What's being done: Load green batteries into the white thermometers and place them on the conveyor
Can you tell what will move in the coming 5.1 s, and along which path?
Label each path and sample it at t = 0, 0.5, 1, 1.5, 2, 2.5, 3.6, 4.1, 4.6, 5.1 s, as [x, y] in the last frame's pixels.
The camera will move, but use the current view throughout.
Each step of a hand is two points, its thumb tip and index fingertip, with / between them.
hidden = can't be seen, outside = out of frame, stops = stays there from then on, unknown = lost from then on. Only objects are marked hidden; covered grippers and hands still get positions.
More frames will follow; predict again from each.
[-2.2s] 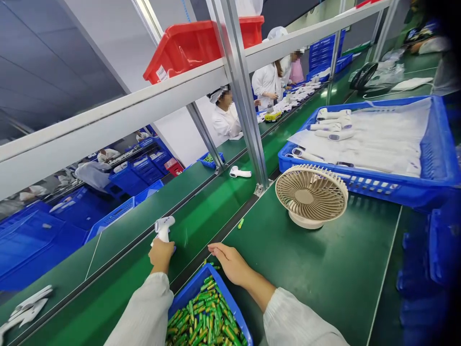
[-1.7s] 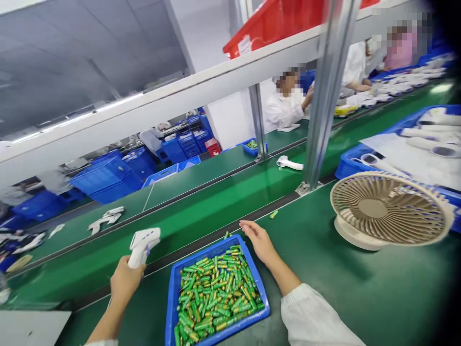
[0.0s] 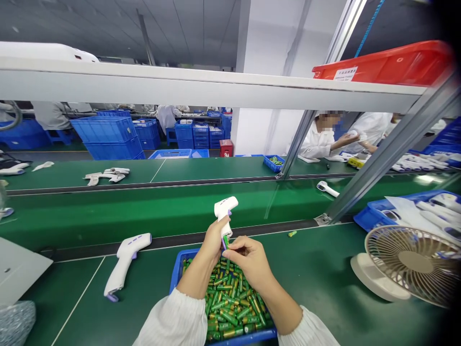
white thermometer: [225, 213] [213, 216] [205, 213] [224, 216] [224, 214] [228, 221] [249, 197] stops
white thermometer: hidden [25, 213] [25, 213] [25, 213] [25, 213] [25, 213] [25, 213] [87, 197] [123, 187] [221, 202]
green battery: [225, 243] [213, 230] [214, 228] hidden hidden hidden hidden hidden hidden hidden
left hand: [228, 215]/[230, 220] [216, 212]/[224, 216] [211, 212]/[217, 214] [227, 216]/[234, 222] [229, 216]/[236, 221] [235, 219]/[241, 230] [206, 201]/[204, 200] unknown
right hand: [226, 251]/[231, 251] [232, 244]/[237, 255] [232, 269]/[227, 271] [245, 248]/[242, 239] [249, 244]/[247, 236] [240, 248]/[242, 227] [231, 269]/[221, 266] [221, 273]/[216, 274] [216, 268]/[213, 263] [235, 243]/[231, 238]

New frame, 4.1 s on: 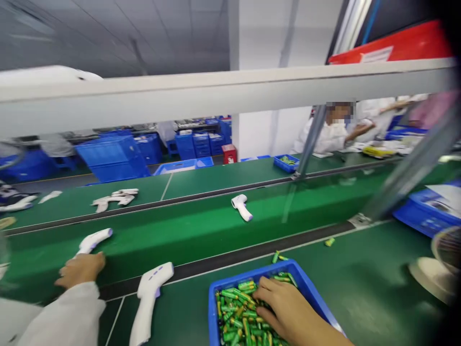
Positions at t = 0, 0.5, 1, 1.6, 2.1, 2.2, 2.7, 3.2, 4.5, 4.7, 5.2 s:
white thermometer: [149, 296] [149, 296] [149, 296] [149, 296] [149, 296] [149, 296] [149, 296] [149, 296] [149, 296] [156, 289] [175, 269]
white thermometer: [102, 238] [141, 217] [334, 260] [331, 250] [257, 262] [253, 260] [267, 253] [284, 249] [248, 240] [243, 239] [243, 239]
green battery: hidden hidden [274, 266] [289, 264] [245, 246] [249, 246] [260, 251] hidden hidden hidden hidden
right hand: [265, 307]/[259, 309] [260, 302]/[253, 295] [280, 272]/[272, 263] [287, 265]/[296, 274] [278, 306]/[277, 305] [275, 319]/[270, 316] [289, 278]/[283, 275] [291, 274]/[286, 270] [272, 277]/[275, 291] [274, 291]/[272, 300] [262, 333]/[253, 319]

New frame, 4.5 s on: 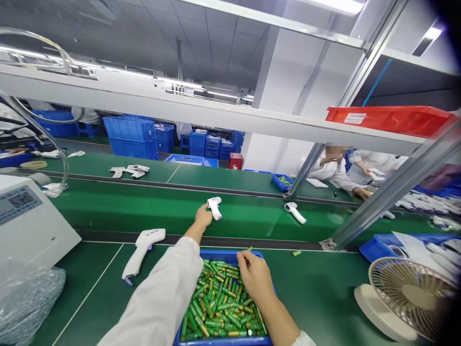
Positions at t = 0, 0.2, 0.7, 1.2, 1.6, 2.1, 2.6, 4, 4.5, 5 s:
white thermometer: [142, 250] [150, 244] [170, 227] [215, 207] [242, 215] [207, 211] [214, 213] hidden hidden [240, 221]
white thermometer: [297, 216] [308, 213] stops
green battery: hidden hidden hidden hidden [244, 245] [209, 221] [218, 225] hidden hidden hidden
right hand: [239, 252]/[238, 265] [238, 265]/[234, 272] [221, 285]/[217, 276] [226, 271]/[224, 272] [246, 247]/[244, 253] [228, 270]/[224, 269] [236, 262]/[227, 248] unknown

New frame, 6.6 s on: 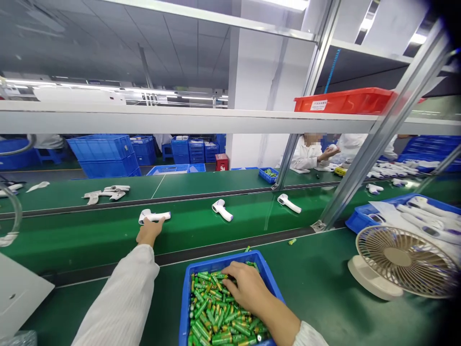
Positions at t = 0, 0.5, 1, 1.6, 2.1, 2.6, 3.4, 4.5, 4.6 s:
white thermometer: [153, 217] [163, 215] [185, 207] [222, 194] [261, 207] [258, 215] [227, 222] [239, 229] [240, 229]
green battery: hidden hidden hidden [246, 246] [243, 240] [244, 242] [223, 236] [240, 243] [243, 244]
left hand: [164, 216]/[149, 221] [174, 211]/[170, 213] unknown
right hand: [227, 280]/[222, 276] [237, 276]/[228, 277] [234, 265]/[225, 261] [246, 258]/[239, 243] [253, 255]/[241, 244] [248, 253]/[241, 245] [235, 289]/[225, 289] [254, 251]/[251, 245] [252, 253]/[255, 233]

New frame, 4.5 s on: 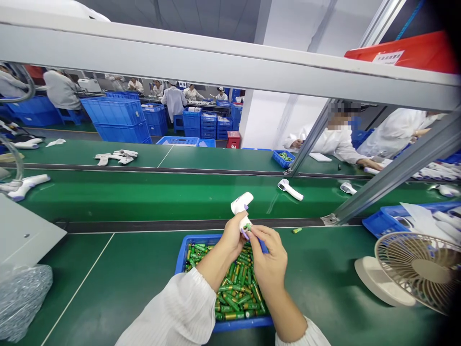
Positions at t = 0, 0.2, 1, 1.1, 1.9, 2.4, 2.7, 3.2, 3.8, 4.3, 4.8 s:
white thermometer: [242, 211] [242, 212] [247, 215] [248, 217] [201, 188] [223, 193] [234, 191] [228, 192] [233, 188] stops
white thermometer: [28, 185] [28, 185] [28, 185] [28, 185] [28, 185] [28, 185] [28, 185] [28, 185] [28, 185] [92, 176] [69, 188]
green battery: hidden hidden hidden hidden hidden hidden hidden hidden [205, 202] [191, 216] [193, 219]
left hand: [246, 212]/[248, 216] [245, 210]/[249, 215] [253, 213]/[252, 223] [252, 214]/[250, 223] [220, 202]/[210, 189] [226, 208]/[229, 200] [232, 199]/[229, 195] [228, 196]/[227, 195] [197, 180]/[195, 183] [119, 187]/[117, 190] [167, 206]/[177, 207]
right hand: [255, 235]/[253, 228] [252, 236]/[259, 217] [254, 230]/[252, 224] [251, 230]/[248, 225] [232, 271]/[225, 263] [235, 280]/[221, 270] [233, 278]/[223, 267] [229, 278]/[221, 268] [203, 206]/[207, 202] [192, 217]/[187, 209] [195, 213]/[195, 210]

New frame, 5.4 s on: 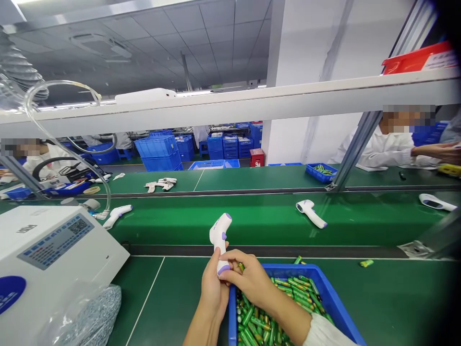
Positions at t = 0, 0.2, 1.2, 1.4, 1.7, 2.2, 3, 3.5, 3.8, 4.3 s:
white thermometer: [220, 240] [212, 247] [194, 253] [203, 251] [206, 250] [211, 246] [212, 247] [205, 248] [207, 248] [209, 249]
green battery: [241, 267] [240, 273] [251, 258] [251, 264] [250, 262] [243, 258] [233, 254] [236, 254] [235, 256] [241, 258]
left hand: [218, 247]/[224, 245] [216, 250]/[224, 247] [222, 254]/[226, 247] [226, 253]/[231, 246] [228, 253]/[235, 248] [227, 253]/[234, 248] [227, 252]/[234, 247] [226, 252]/[232, 245] [227, 251]/[235, 248] [231, 253]/[236, 253]
right hand: [220, 275]/[217, 264] [218, 274]/[214, 266] [235, 251]/[237, 248] [233, 259]/[231, 254] [232, 264]/[232, 255] [248, 253]/[236, 239] [240, 252]/[232, 237] [241, 251]/[235, 230] [240, 254]/[231, 233] [245, 251]/[236, 231]

